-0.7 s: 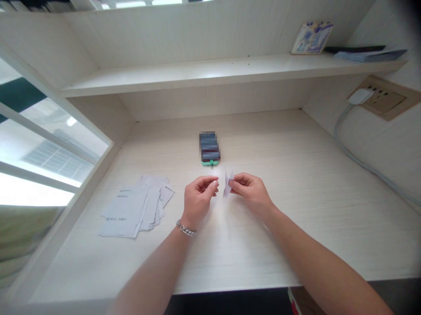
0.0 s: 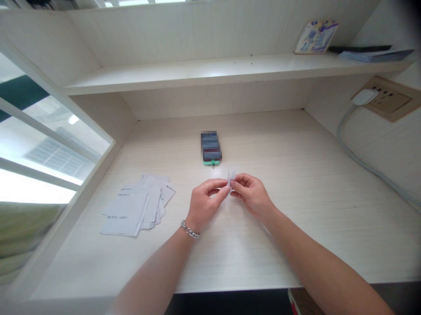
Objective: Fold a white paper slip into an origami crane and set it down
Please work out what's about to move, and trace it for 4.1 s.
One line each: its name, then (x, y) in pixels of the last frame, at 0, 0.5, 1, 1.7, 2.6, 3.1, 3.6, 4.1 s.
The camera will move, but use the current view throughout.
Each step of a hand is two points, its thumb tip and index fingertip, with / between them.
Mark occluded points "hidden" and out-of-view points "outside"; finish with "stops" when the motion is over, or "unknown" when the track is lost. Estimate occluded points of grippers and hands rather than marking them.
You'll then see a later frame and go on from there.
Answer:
folded white paper slip: (231, 179) (229, 178) (228, 179) (227, 179) (224, 185) stops
left hand: (228, 190)/(229, 184) (226, 188)/(230, 184) (225, 188)/(227, 184) (225, 188)/(226, 181) (223, 186)/(221, 184) (225, 187)/(220, 178) (225, 188)/(223, 180) (225, 188)/(220, 177)

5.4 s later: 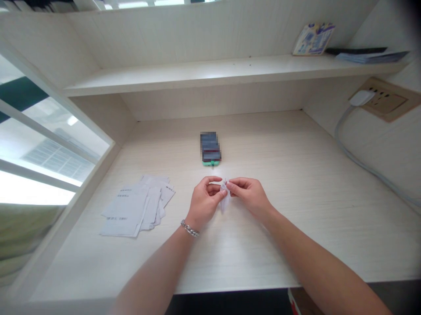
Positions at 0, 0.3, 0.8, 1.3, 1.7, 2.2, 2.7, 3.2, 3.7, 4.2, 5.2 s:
folded white paper slip: (224, 194) (225, 194) (226, 195) (228, 196) (227, 198) (228, 199) (228, 198) (223, 191) (218, 185) (218, 183) (226, 194)
left hand: (228, 192)/(222, 181) (229, 193)/(222, 181) (230, 194)/(223, 182) (231, 195)/(224, 183) (231, 194)/(223, 183) (233, 197)/(226, 185) (233, 197)/(225, 185) (228, 191)/(219, 182) (222, 185)/(212, 178) (220, 183)/(210, 174) (231, 193)/(229, 195)
right hand: (228, 185)/(226, 186) (229, 184)/(226, 186) (229, 185)/(228, 185) (232, 183)/(232, 183) (227, 191)/(228, 190) (228, 190)/(230, 191) (231, 181)/(228, 188) (227, 184)/(226, 189) (220, 193)/(222, 198) (227, 186)/(228, 188) (226, 188)/(229, 190)

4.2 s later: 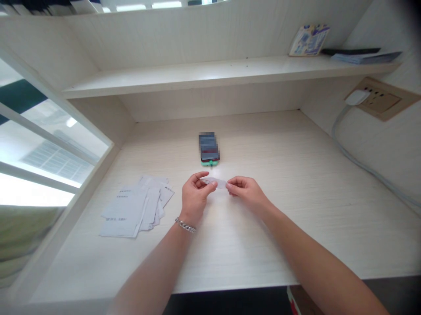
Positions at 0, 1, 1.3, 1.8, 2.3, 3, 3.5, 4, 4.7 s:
folded white paper slip: (216, 183) (224, 194) (224, 194) (225, 191) (224, 185) stops
left hand: (218, 183)/(208, 174) (229, 193)/(227, 195) (229, 194)/(227, 196) (228, 192)/(227, 193) (223, 186)/(224, 184) (223, 187)/(219, 181) (224, 189)/(220, 185) stops
right hand: (225, 186)/(226, 188) (224, 188)/(227, 190) (227, 181)/(227, 189) (239, 171)/(232, 178) (228, 182)/(227, 183) (228, 183)/(230, 181) (227, 187)/(228, 184) stops

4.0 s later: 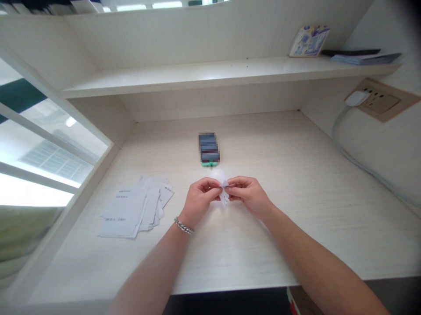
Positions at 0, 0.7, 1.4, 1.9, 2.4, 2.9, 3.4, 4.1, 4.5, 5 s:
left hand: (223, 190)/(221, 187) (221, 189)/(222, 185) (223, 189)/(218, 185) (222, 188)/(213, 182) (221, 187)/(211, 182) (219, 186)/(210, 180) (219, 185)/(209, 180) (220, 186)/(215, 177) (220, 187)/(218, 184) (218, 189)/(218, 186)

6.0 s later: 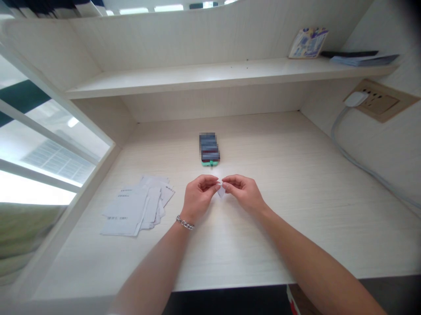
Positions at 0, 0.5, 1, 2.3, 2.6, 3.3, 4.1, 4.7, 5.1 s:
left hand: (221, 187)/(218, 180) (222, 188)/(219, 182) (222, 188)/(217, 182) (225, 188)/(222, 180) (223, 185)/(222, 185) (223, 188)/(222, 190) (223, 185)/(223, 188) (221, 185)/(222, 179) (221, 185)/(220, 184)
right hand: (224, 186)/(222, 183) (225, 187)/(222, 187) (223, 187)/(221, 188) (227, 182)/(226, 184) (226, 183)/(224, 185) (228, 181)/(226, 183) (228, 180)/(228, 184) (227, 185)/(227, 191) (224, 188)/(223, 191)

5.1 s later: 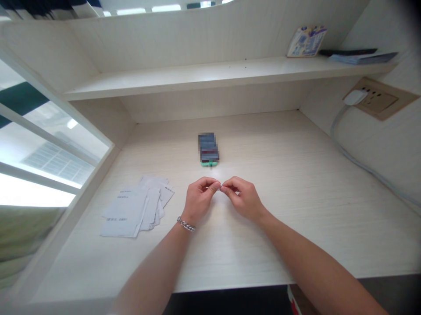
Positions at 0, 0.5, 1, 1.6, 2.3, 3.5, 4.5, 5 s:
folded white paper slip: (220, 188) (220, 187) (218, 179) (220, 177) (221, 181) (221, 181) (222, 185) (224, 187)
right hand: (223, 188)/(222, 191) (223, 188)/(221, 190) (224, 187)/(221, 181) (225, 186)/(222, 181) (224, 185)/(224, 181) (224, 187)/(223, 180) (225, 186)/(230, 183) (225, 186)/(231, 182)

